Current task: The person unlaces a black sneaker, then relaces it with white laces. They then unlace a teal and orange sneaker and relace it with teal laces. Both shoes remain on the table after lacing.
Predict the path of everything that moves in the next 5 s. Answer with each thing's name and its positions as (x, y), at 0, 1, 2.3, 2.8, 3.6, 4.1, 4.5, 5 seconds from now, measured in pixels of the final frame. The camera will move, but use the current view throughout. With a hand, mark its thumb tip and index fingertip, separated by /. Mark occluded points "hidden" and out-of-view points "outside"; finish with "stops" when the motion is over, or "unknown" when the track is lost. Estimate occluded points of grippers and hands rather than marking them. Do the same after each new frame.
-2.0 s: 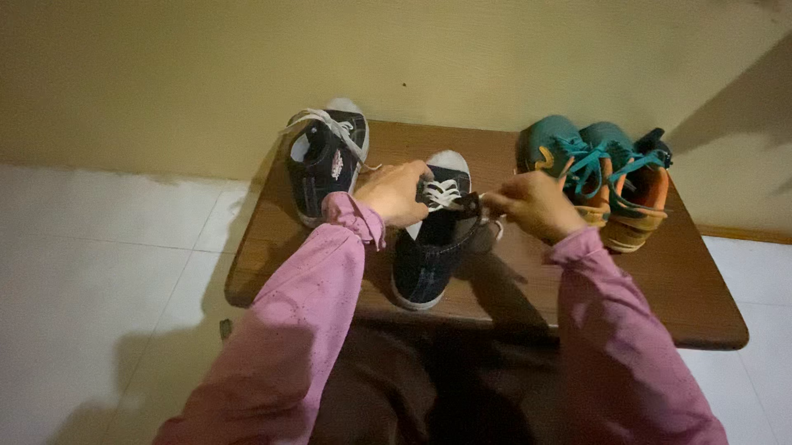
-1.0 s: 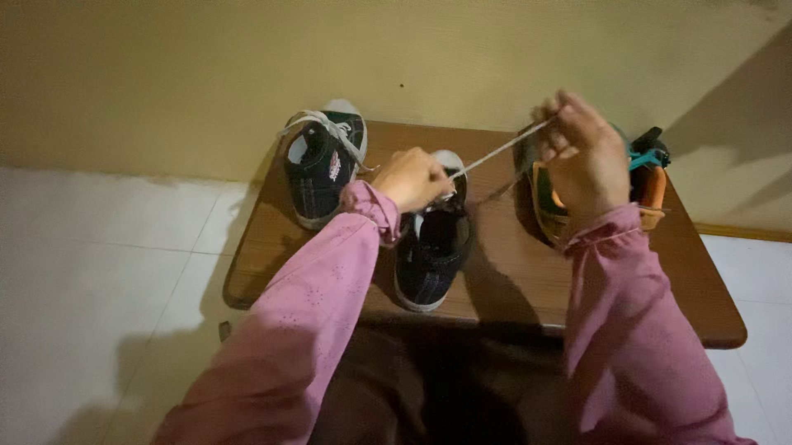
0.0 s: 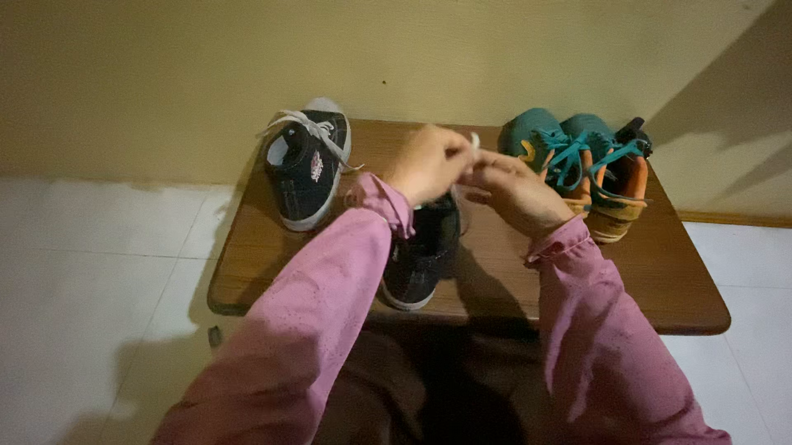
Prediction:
white shoelace: (468, 161) (428, 193) (411, 188) (394, 190) (389, 187) (416, 195) stops
left hand: (468, 156)/(470, 165) (399, 205)/(394, 172) (394, 198)/(407, 189) (328, 135)/(324, 125) (279, 120)/(307, 121) (388, 181)/(389, 188) (383, 176)/(374, 175) (392, 212)/(404, 195)
right hand: (473, 171)/(455, 161) (467, 146)/(456, 146) (415, 198)/(429, 203) (445, 195)/(462, 169) (461, 203)/(471, 182) stops

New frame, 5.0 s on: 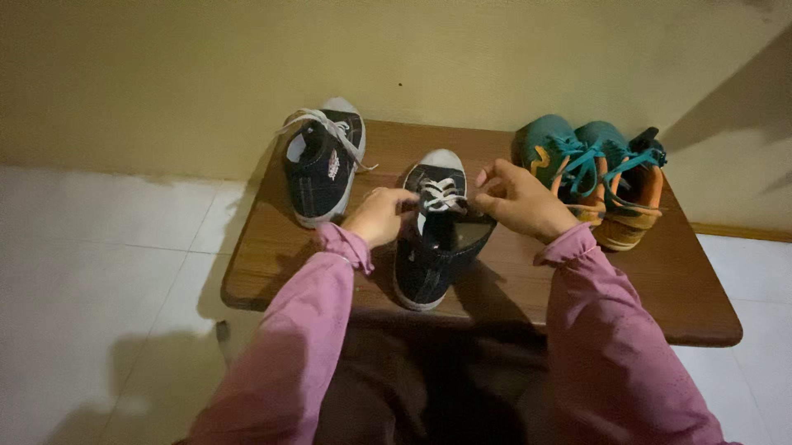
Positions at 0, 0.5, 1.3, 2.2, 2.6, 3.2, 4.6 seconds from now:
white shoelace: (436, 195) (415, 194) (434, 190) (412, 190) (411, 204) (458, 200) (459, 205)
left hand: (405, 213)/(417, 195) (390, 144)/(387, 162) (434, 154)/(424, 158) (251, 37)/(265, 57) (371, 65)/(368, 73) (462, 204)/(460, 196) (457, 210)/(458, 202)
right hand: (475, 201)/(482, 187) (476, 201)/(477, 188) (465, 179)/(464, 153) (460, 202)/(482, 187) (476, 206)/(480, 212) (485, 207)/(476, 211) (479, 203)/(470, 207)

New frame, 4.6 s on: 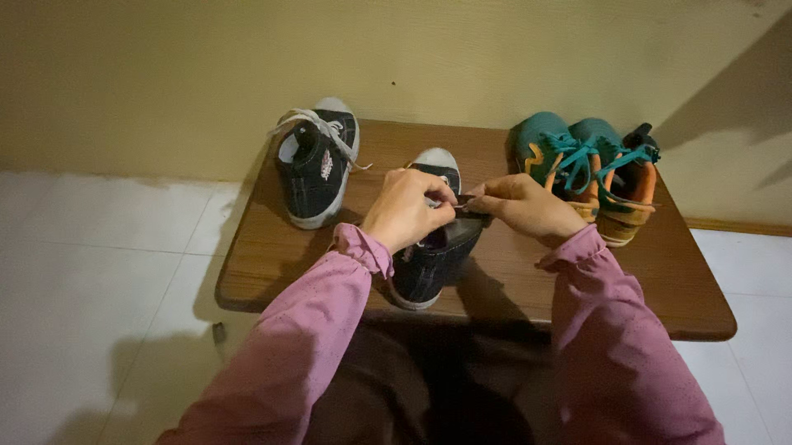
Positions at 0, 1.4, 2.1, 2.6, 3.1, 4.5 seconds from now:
white shoelace: (453, 204) (463, 197) (449, 194) (444, 191) (451, 179) (457, 182)
left hand: (451, 209)/(452, 200) (431, 227)/(411, 171) (407, 229)/(405, 213) (396, 140)/(402, 156) (442, 129)/(456, 119) (449, 167)/(464, 158)
right hand: (473, 202)/(464, 205) (622, 126)/(620, 119) (552, 159)/(541, 170) (586, 127)/(570, 146) (506, 147)/(485, 131) (469, 164)/(466, 163)

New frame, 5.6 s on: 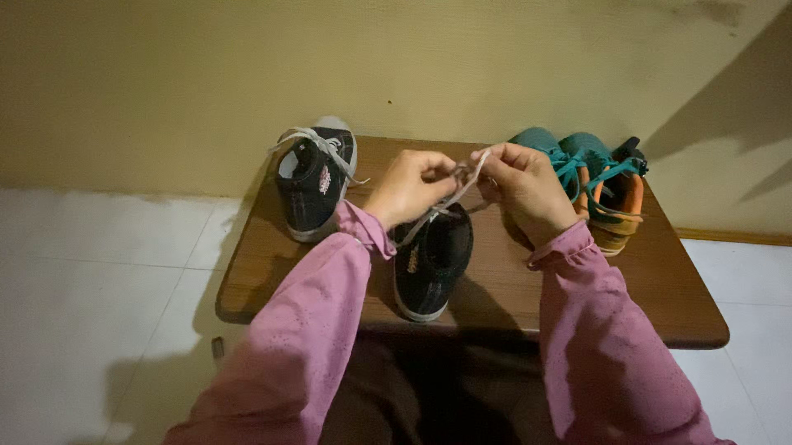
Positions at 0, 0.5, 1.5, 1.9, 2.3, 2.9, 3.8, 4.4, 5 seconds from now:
white shoelace: (457, 189) (446, 172) (435, 205) (432, 206) (432, 204) (434, 203) (426, 181) (432, 186) (435, 184)
left hand: (459, 182)/(460, 169) (436, 151)/(449, 148) (372, 171)/(381, 196) (408, 222)/(404, 220) (390, 221)/(385, 221) (386, 187)/(383, 208) (426, 183)/(437, 170) (414, 168)/(428, 170) (435, 186)/(426, 170)
right hand: (482, 156)/(475, 164) (485, 141)/(471, 158) (541, 155)/(530, 150) (452, 217)/(443, 207) (465, 201)/(464, 204) (539, 140)/(533, 165) (437, 173)/(426, 146) (444, 165)/(444, 165) (436, 157)/(441, 161)

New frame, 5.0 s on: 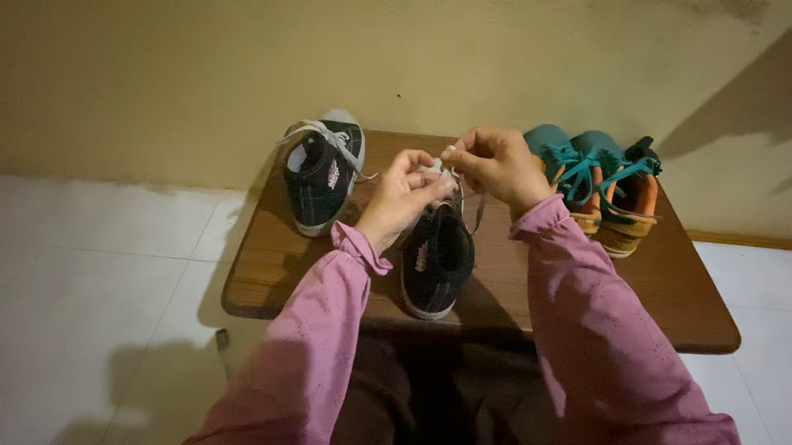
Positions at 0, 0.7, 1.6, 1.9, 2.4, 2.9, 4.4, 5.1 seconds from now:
black sneaker: (437, 244) (437, 244) (417, 233) (420, 230) (423, 222) (414, 197) (277, 172) (362, 205)
black sneaker: (324, 172) (324, 172) (324, 172) (324, 172) (324, 172) (324, 172) (337, 161) (416, 196)
white shoelace: (444, 180) (435, 178) (434, 190) (435, 192) (427, 195) (417, 170) (275, 137) (367, 155)
teal and orange sneaker: (562, 180) (562, 180) (562, 180) (562, 180) (562, 180) (562, 180) (562, 180) (519, 175)
left hand: (445, 183)/(435, 166) (422, 162)/(428, 166) (346, 182)/(353, 202) (364, 188)/(372, 202) (433, 285)/(385, 207) (392, 257)/(391, 223) (281, 198)/(265, 179) (458, 211)/(456, 195)
right hand: (447, 153)/(452, 158) (434, 143)/(445, 160) (473, 153)/(469, 163) (464, 154)/(465, 167) (460, 257)/(447, 202) (421, 253)/(424, 183) (323, 204)/(309, 174) (490, 217)/(504, 198)

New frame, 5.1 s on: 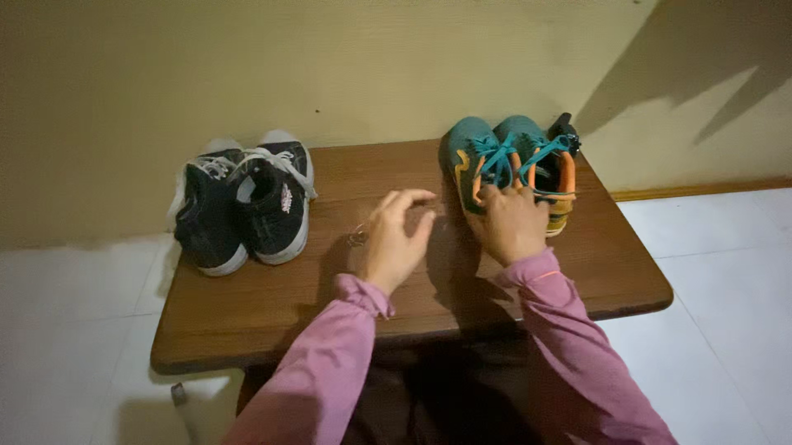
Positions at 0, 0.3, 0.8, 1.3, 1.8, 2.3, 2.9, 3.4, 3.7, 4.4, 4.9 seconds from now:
teal and orange sneaker: (485, 177) (481, 185) (448, 208) (456, 228) (453, 230) (454, 229) stops
teal shoelace: (495, 153) (503, 155) (475, 187) (477, 196) (479, 201) (490, 198) (483, 199) (475, 201) (481, 201) (494, 205) (484, 198)
left hand: (434, 213)/(432, 197) (439, 213)/(436, 199) (425, 220)/(415, 195) (437, 235)/(434, 201) (452, 229)/(443, 197) (442, 225)/(452, 200) (454, 202)/(448, 193) (412, 193)/(398, 193) (416, 216)/(413, 206) (475, 215)/(473, 203) (442, 193)/(441, 179)
right hand: (474, 219)/(488, 201) (466, 214)/(466, 192) (433, 251)/(431, 234) (472, 208)/(468, 186) (474, 207)/(470, 182) (502, 168)/(493, 163) (476, 221)/(480, 190) (485, 206)/(490, 193) (558, 156)/(548, 162) (479, 247)/(495, 213) (477, 243)/(497, 221)

